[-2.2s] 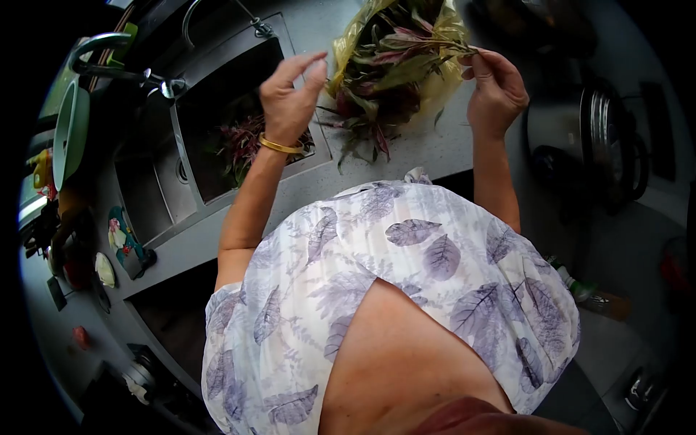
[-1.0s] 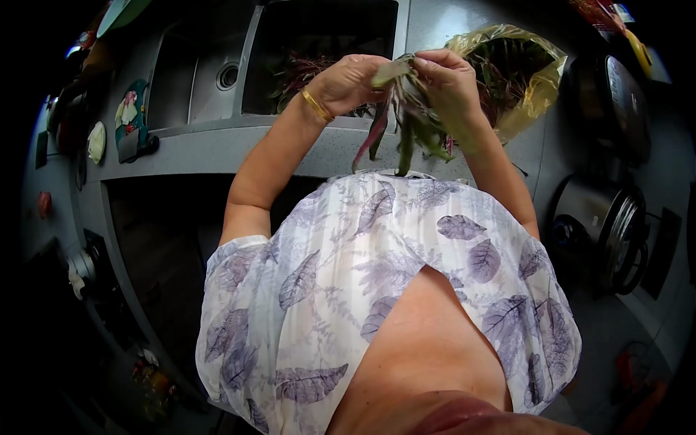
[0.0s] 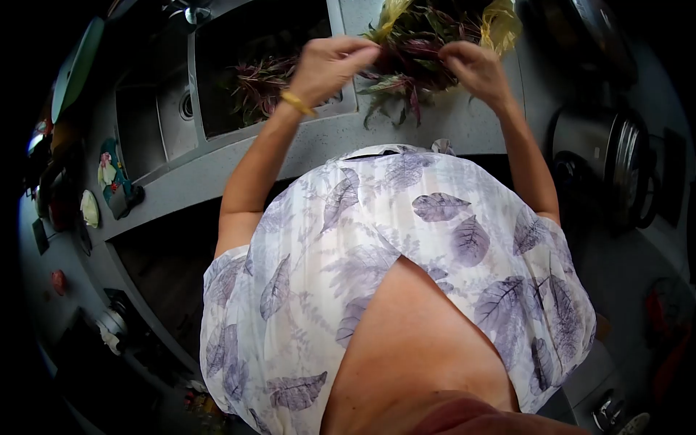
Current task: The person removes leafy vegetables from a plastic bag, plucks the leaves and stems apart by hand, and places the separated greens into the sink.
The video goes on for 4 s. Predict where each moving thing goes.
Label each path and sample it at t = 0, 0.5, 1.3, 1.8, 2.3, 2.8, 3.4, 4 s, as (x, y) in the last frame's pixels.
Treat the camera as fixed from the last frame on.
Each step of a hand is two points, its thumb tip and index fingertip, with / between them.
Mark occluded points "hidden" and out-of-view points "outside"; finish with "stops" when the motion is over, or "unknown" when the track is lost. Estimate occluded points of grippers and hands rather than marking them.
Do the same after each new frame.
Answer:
small green and purple sprig: (391, 92) (383, 82) (352, 79) (257, 73) (256, 54) (271, 45) (281, 64) (265, 65)
left hand: (374, 55)/(375, 49) (371, 72)/(372, 68) (333, 59)/(347, 55) (218, 79)/(228, 69) (237, 66)/(242, 60) (269, 73)/(256, 58) (266, 57)/(263, 52) (239, 46)/(240, 45)
right hand: (448, 57)/(442, 50) (443, 89)/(442, 84) (386, 89)/(384, 73) (278, 43)/(278, 24) (273, 55)/(279, 57) (293, 29)/(295, 29) (282, 42)/(280, 41) (266, 34)/(266, 33)

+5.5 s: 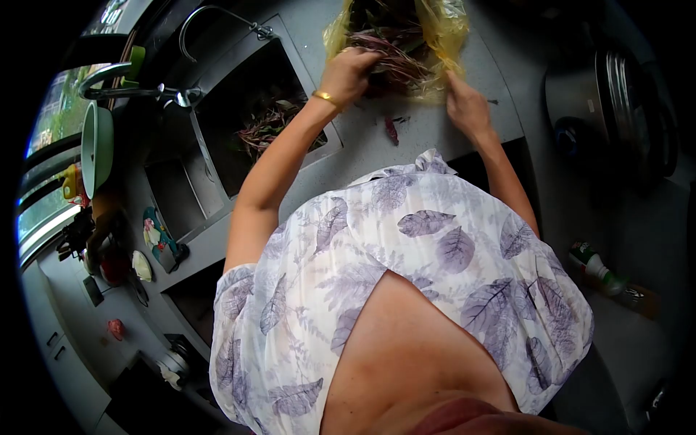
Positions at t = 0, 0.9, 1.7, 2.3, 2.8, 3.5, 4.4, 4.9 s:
yellow plastic bag of greens: (400, 38) (386, 31) (367, 35) stops
large bunch of purple leaves: (394, 60) (276, 95) (248, 135) (261, 134) (317, 147) (327, 148) stops
left hand: (364, 66)/(382, 54) (266, 91)/(271, 81) (234, 130)/(248, 118) (250, 123)/(265, 116) (287, 122)/(324, 138) (304, 119)/(308, 114) (303, 122)/(309, 121) (306, 119)/(310, 120)
right hand: (452, 91)/(448, 74) (401, 64)/(396, 55) (245, 87)/(244, 79) (255, 85)/(259, 82) (320, 93)/(321, 92) (340, 92)/(339, 92) (315, 109)/(317, 110) (311, 96)/(314, 96)

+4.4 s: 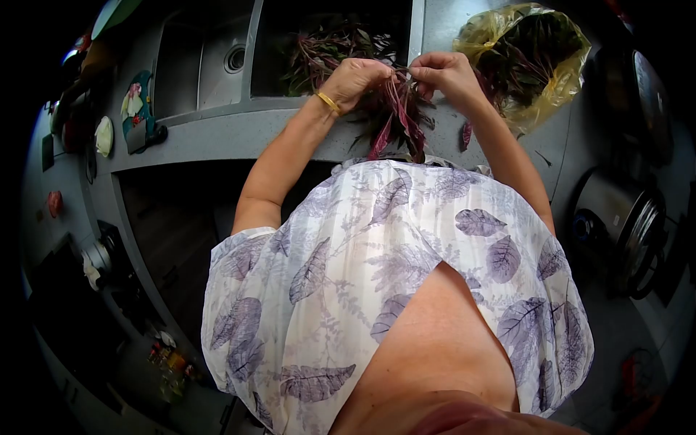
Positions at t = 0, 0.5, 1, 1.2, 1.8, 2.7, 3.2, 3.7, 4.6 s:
large bunch of purple leaves: (398, 111) (397, 108) (395, 108) (397, 110) (392, 108) (388, 98) (385, 97) (386, 101) (370, 89)
left hand: (388, 71)/(393, 74) (393, 70)/(395, 73) (386, 72)/(395, 78) (392, 77)/(398, 82) (376, 68)/(384, 73) (372, 65)/(380, 60) (384, 49)/(387, 49) (398, 72)/(405, 72) (320, 47)/(330, 50)
right hand: (410, 69)/(410, 70) (410, 54)/(411, 55) (411, 56)/(411, 56) (408, 57)/(408, 58) (397, 57)/(398, 60) (436, 86)/(437, 80) (438, 73)/(436, 73) (420, 65)/(419, 66) (427, 112)/(431, 68)

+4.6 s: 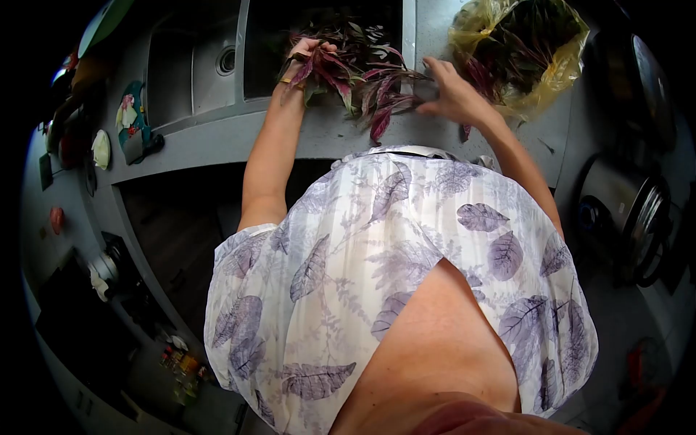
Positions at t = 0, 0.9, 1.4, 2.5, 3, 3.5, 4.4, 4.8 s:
large bunch of purple leaves: (364, 82) (397, 97) (402, 48) (371, 87) (345, 52) (373, 55) (376, 63) (362, 53)
left hand: (310, 43)/(320, 45) (373, 53)/(371, 40) (373, 54)/(374, 44) (379, 72)/(381, 71) (300, 34)/(300, 37) (363, 42)/(365, 37) (372, 65)/(371, 61) (315, 34)/(311, 21)
right hand: (424, 102)/(425, 57) (430, 90)/(435, 83) (412, 52)/(413, 58) (390, 55)/(396, 57) (385, 44)/(389, 41) (384, 48)/(382, 46) (383, 66)/(379, 67) (387, 72)/(392, 54)

